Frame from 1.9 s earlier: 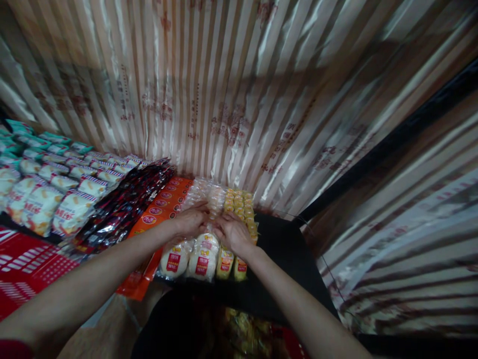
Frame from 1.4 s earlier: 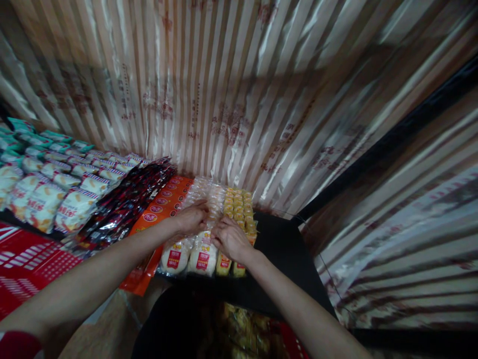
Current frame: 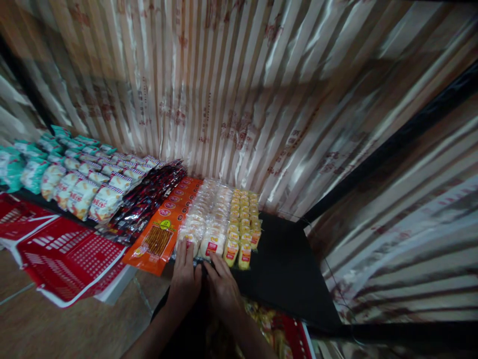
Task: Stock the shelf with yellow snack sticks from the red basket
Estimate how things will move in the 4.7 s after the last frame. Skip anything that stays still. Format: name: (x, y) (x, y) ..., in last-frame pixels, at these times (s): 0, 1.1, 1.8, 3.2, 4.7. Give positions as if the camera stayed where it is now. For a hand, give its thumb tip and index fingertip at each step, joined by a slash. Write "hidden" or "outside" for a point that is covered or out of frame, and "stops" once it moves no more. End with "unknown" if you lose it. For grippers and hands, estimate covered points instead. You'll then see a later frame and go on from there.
left hand: (194, 264)/(192, 244) (193, 252)/(189, 233) (194, 254)/(184, 235) (209, 258)/(210, 239) (222, 301)/(228, 296)
right hand: (209, 278)/(202, 263) (213, 290)/(202, 278) (213, 290)/(202, 276) (220, 292)/(209, 289) (260, 354)/(250, 344)

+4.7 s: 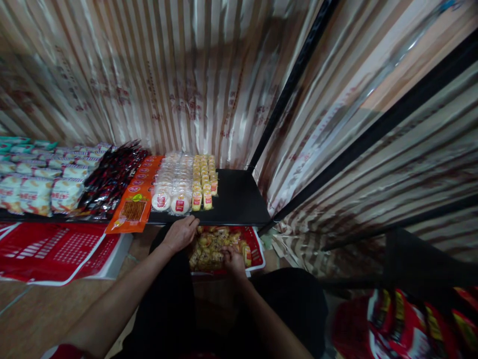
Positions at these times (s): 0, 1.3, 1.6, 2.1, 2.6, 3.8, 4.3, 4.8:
yellow snack stick packet: hidden hidden hidden (237, 257) (236, 225) (228, 161) (223, 160) (222, 159)
right hand: (228, 251)/(222, 250) (229, 265)/(223, 255) (231, 261)/(226, 254) (235, 246)/(232, 251) (233, 232)/(229, 228) (229, 169)/(230, 167) (224, 166)/(224, 166) (225, 170)/(222, 166)

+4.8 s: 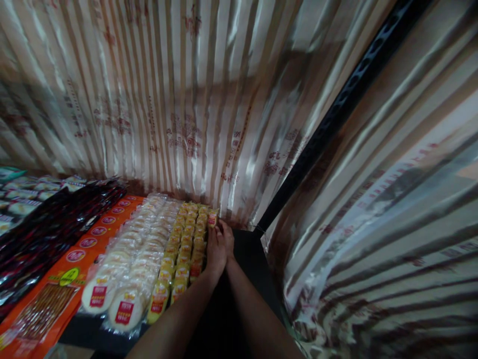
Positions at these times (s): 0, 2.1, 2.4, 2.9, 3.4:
left hand: (219, 234)/(218, 229) outside/(176, 352) outside outside outside
right hand: (216, 231)/(213, 224) outside outside outside outside

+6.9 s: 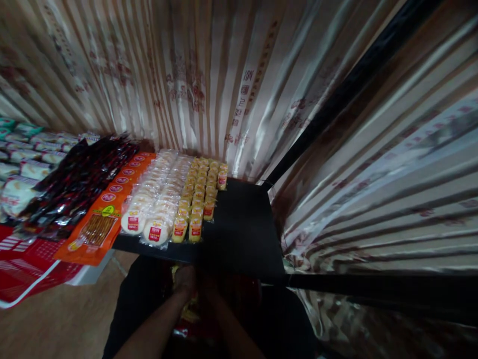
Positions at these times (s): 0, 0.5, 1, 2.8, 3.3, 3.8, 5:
yellow snack stick packet: hidden hidden (201, 283) (224, 186) stops
left hand: (189, 275)/(193, 279) (192, 270)/(196, 271) (198, 285)/(197, 287) unknown
right hand: (197, 261)/(199, 255) (201, 269)/(198, 266) (207, 285)/(208, 277) (228, 193)/(226, 183) (220, 204)/(215, 189) (230, 216)/(227, 203) unknown

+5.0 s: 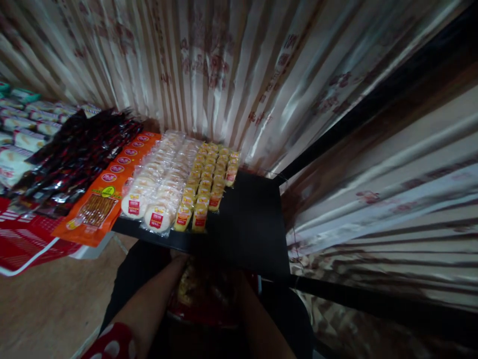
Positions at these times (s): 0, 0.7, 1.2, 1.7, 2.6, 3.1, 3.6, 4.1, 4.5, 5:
yellow snack stick packet: hidden hidden hidden hidden (201, 297) (223, 269) (237, 217) (235, 184) (233, 181) (232, 182)

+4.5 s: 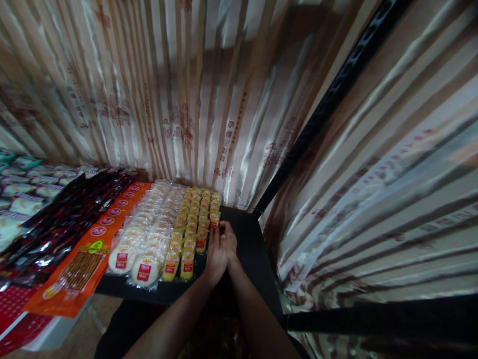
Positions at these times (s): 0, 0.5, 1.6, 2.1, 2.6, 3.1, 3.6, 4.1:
yellow snack stick packet: hidden hidden hidden hidden hidden hidden (200, 310) (220, 240)
left hand: (222, 237)/(218, 228) (221, 237)/(217, 228) (179, 349)/(189, 341) unknown
right hand: (220, 232)/(218, 226) (219, 232)/(216, 227) (193, 338)/(185, 328) unknown

